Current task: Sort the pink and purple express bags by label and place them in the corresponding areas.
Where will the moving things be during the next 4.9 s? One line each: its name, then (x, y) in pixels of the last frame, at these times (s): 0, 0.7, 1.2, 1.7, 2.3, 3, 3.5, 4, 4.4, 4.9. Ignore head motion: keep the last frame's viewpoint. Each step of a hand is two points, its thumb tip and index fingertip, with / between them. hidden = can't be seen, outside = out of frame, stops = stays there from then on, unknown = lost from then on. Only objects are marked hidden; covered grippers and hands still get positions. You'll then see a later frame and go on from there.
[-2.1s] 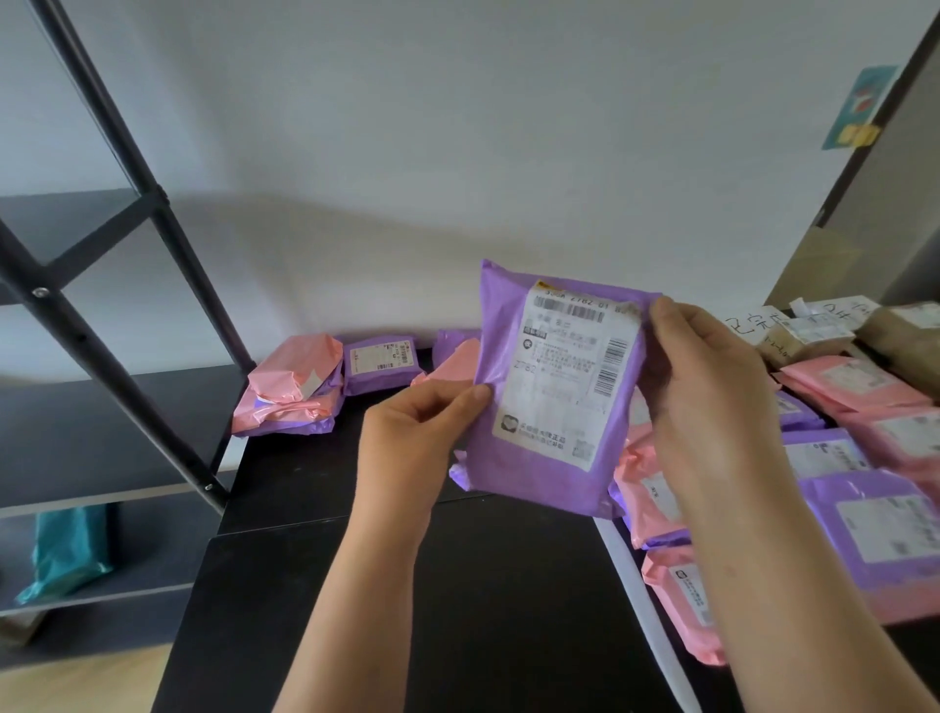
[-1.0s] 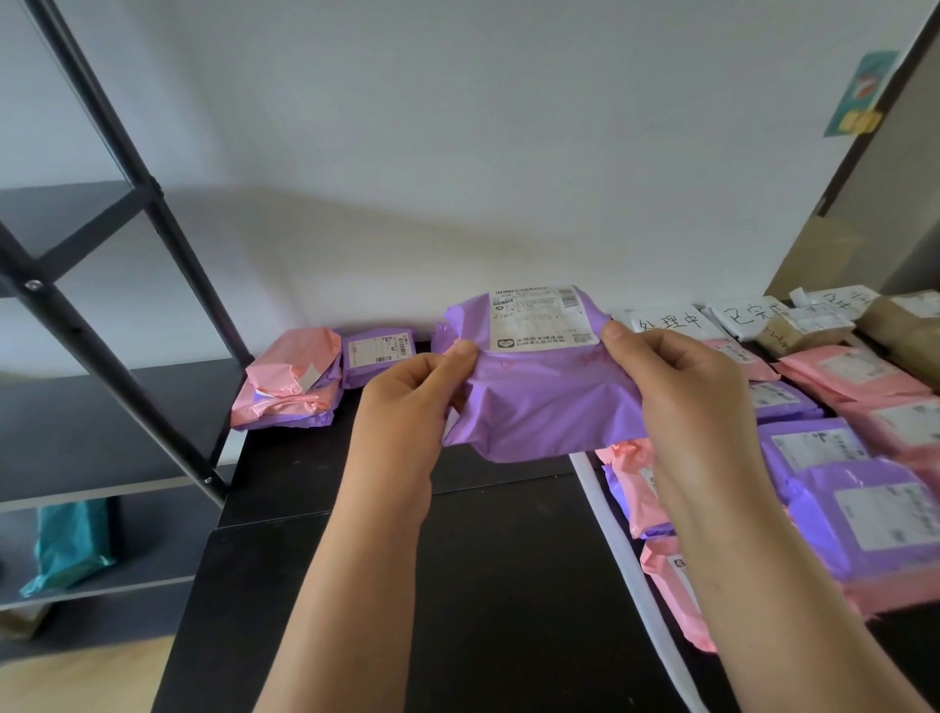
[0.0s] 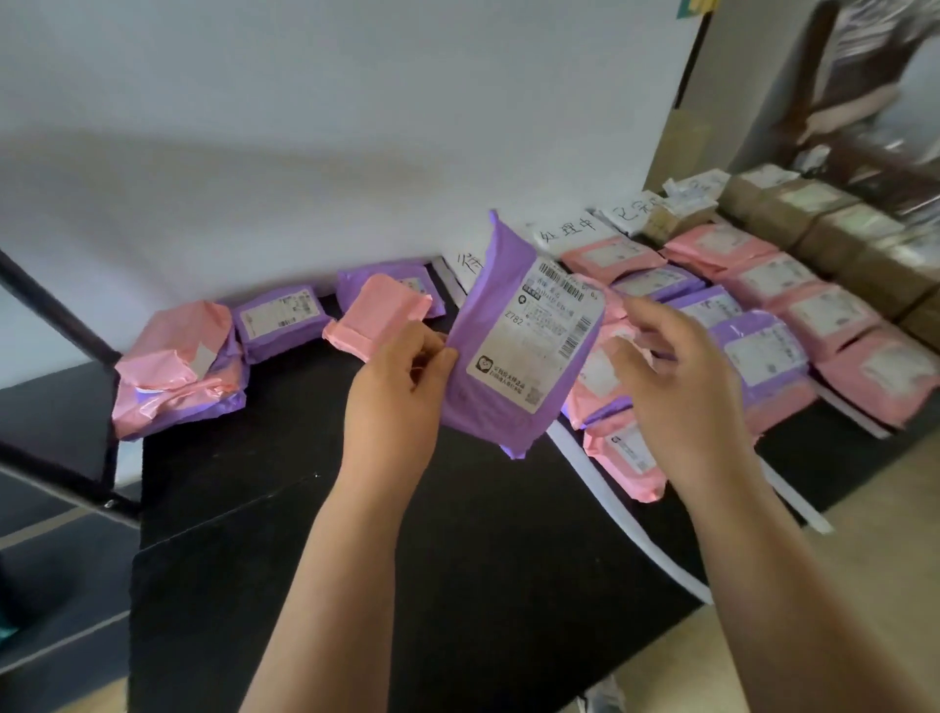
purple express bag with white label: (521, 341) (753, 429) (830, 360) (804, 312) (699, 262) (680, 267) (696, 243) stops
left hand: (451, 350)/(450, 362) (892, 392)/(908, 402) outside/(911, 345) (883, 281)/(856, 273) (779, 245)/(747, 237) (757, 255)/(738, 248) (774, 260)/(737, 238) (710, 472)/(648, 440) (624, 610)/(548, 581) (304, 577)/(235, 549)
right hand: (614, 335)/(623, 294) outside outside outside (821, 215)/(814, 203) (787, 206)/(782, 197) (803, 207)/(786, 194) (736, 393)/(700, 370) (635, 488)/(601, 446) (367, 444)/(349, 415)

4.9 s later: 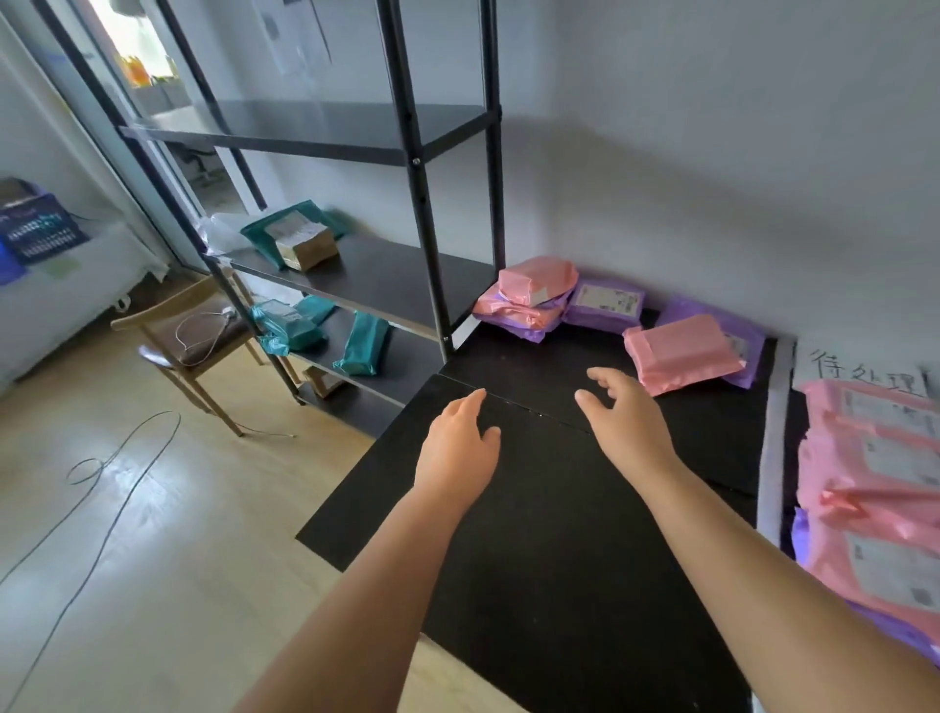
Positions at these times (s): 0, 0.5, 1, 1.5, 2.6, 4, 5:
pink express bag with orange handwriting: (538, 279) (538, 279) (538, 279) (534, 279) (622, 361) (729, 344) (692, 350)
left hand: (492, 421)/(477, 379) (483, 319)/(477, 299) (491, 286)/(495, 271) (498, 283)/(509, 264) (586, 285)/(582, 292) (617, 320)/(570, 289) (615, 298)/(621, 305)
right hand: (582, 390)/(586, 367) (545, 332)/(558, 315) (528, 297)/(540, 292) (530, 283)/(539, 281) (676, 326)/(682, 303) (864, 386)/(842, 385) (785, 324)/(788, 316)

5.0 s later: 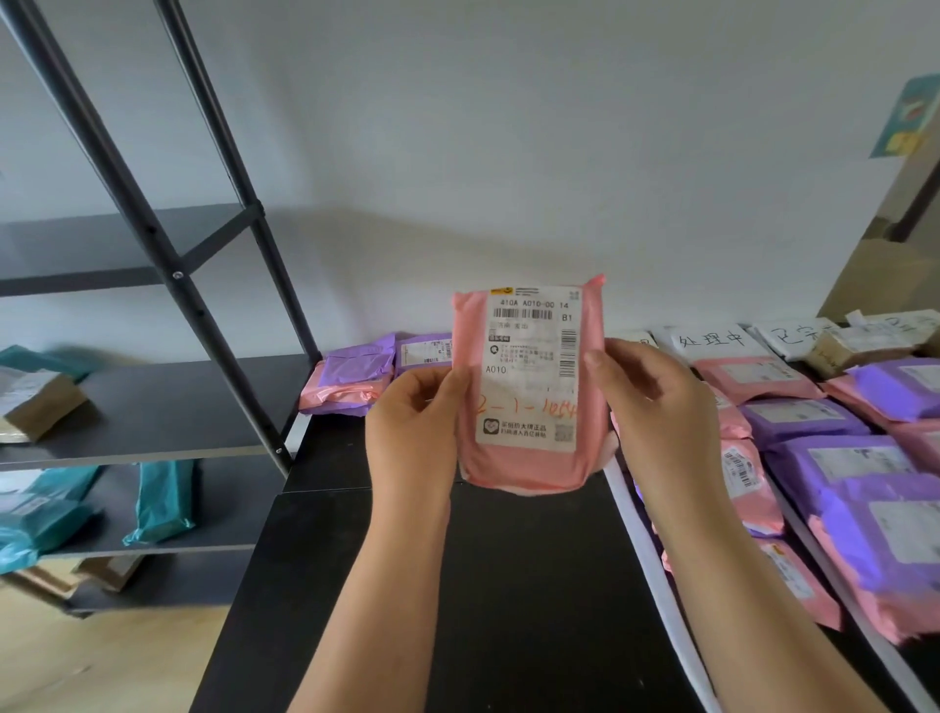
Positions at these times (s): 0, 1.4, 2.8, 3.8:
pink express bag with orange handwriting: (529, 387) (583, 365) (403, 417) (478, 483)
left hand: (455, 367)/(464, 372) (492, 350)/(495, 373) (365, 387)/(365, 395) (466, 404)/(464, 425)
right hand: (591, 350)/(589, 343) (661, 314)/(641, 322) (492, 351)/(467, 371) (577, 459)/(630, 398)

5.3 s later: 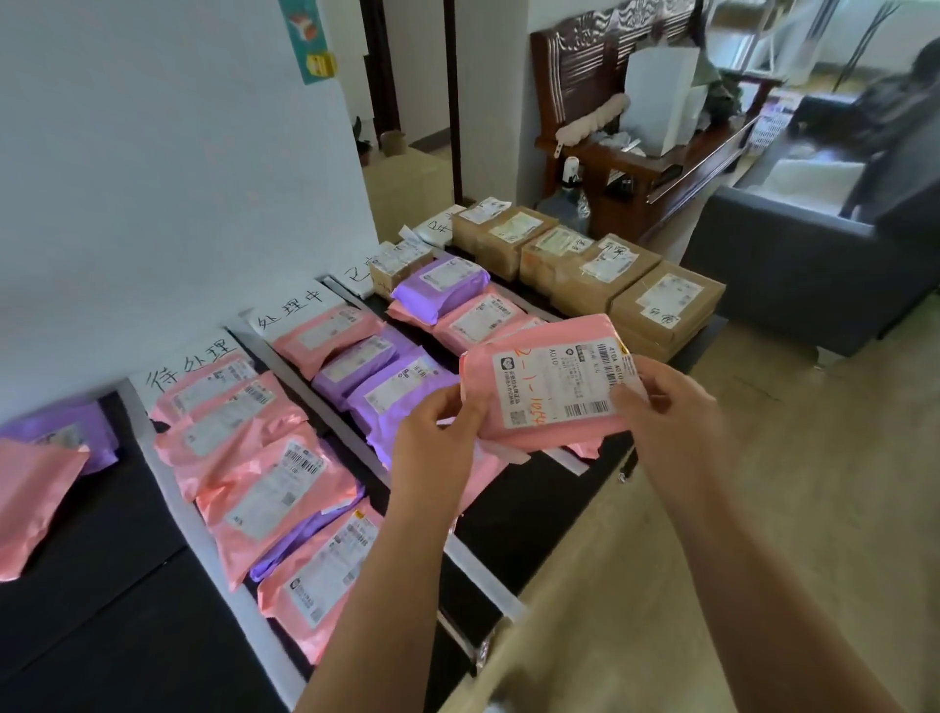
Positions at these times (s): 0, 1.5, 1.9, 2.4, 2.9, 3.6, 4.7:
pink express bag with orange handwriting: (551, 384) (497, 278) (499, 293) hidden hidden hidden hidden
left hand: (475, 387)/(480, 386) (458, 325)/(431, 312) (347, 431)/(307, 411) outside outside outside outside
right hand: (612, 380)/(615, 359) (493, 283)/(487, 265) (401, 367)/(388, 344) outside outside outside outside

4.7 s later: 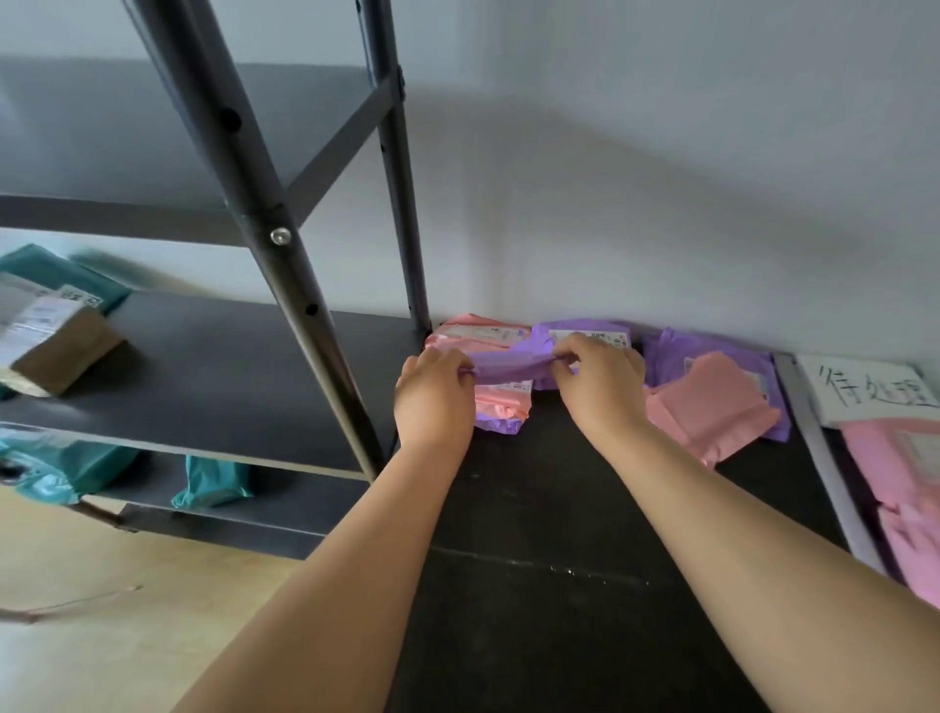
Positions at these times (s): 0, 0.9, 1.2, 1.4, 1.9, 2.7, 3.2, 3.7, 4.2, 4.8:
thin purple express bag with red handwriting: (511, 362) outside outside outside outside outside outside outside outside hidden
left hand: (458, 366)/(466, 363) outside unknown
right hand: (560, 357)/(554, 352) outside outside outside outside outside unknown

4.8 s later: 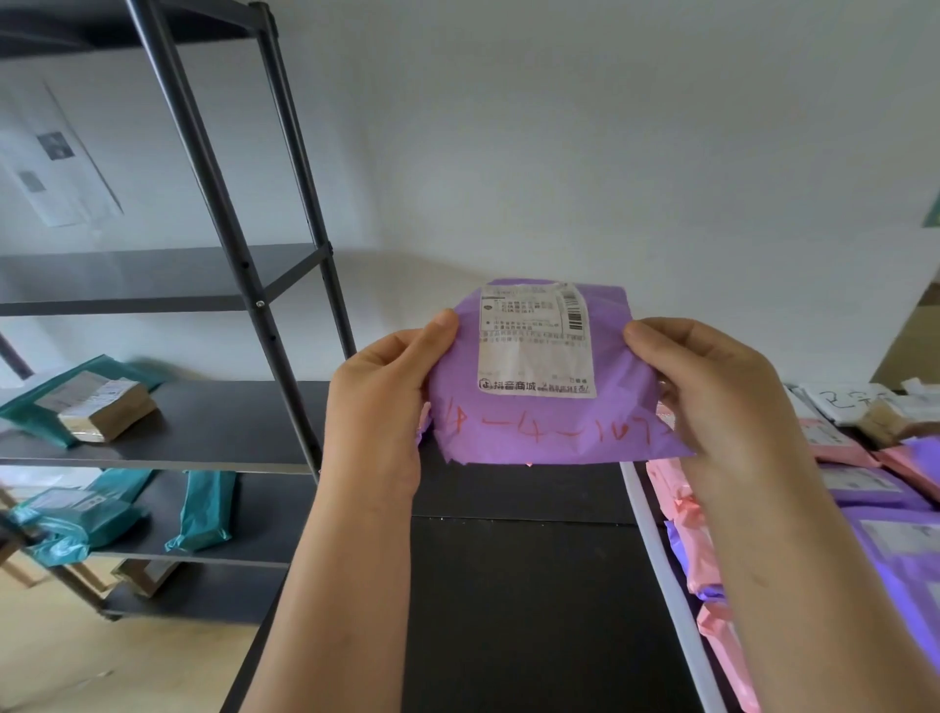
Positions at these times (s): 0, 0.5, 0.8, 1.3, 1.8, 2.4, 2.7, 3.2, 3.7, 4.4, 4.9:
thin purple express bag with red handwriting: (543, 373) (517, 376) (528, 445) (570, 497) outside outside outside outside outside outside hidden
left hand: (456, 322)/(462, 350) (447, 350)/(458, 334) (466, 370)/(476, 355) (518, 440)/(511, 412) (755, 559)/(756, 564) outside outside outside outside outside outside
right hand: (630, 330)/(627, 341) (615, 387)/(611, 367) (632, 388)/(613, 395) (658, 498)/(662, 497) outside outside outside outside outside outside (886, 674)/(857, 652)

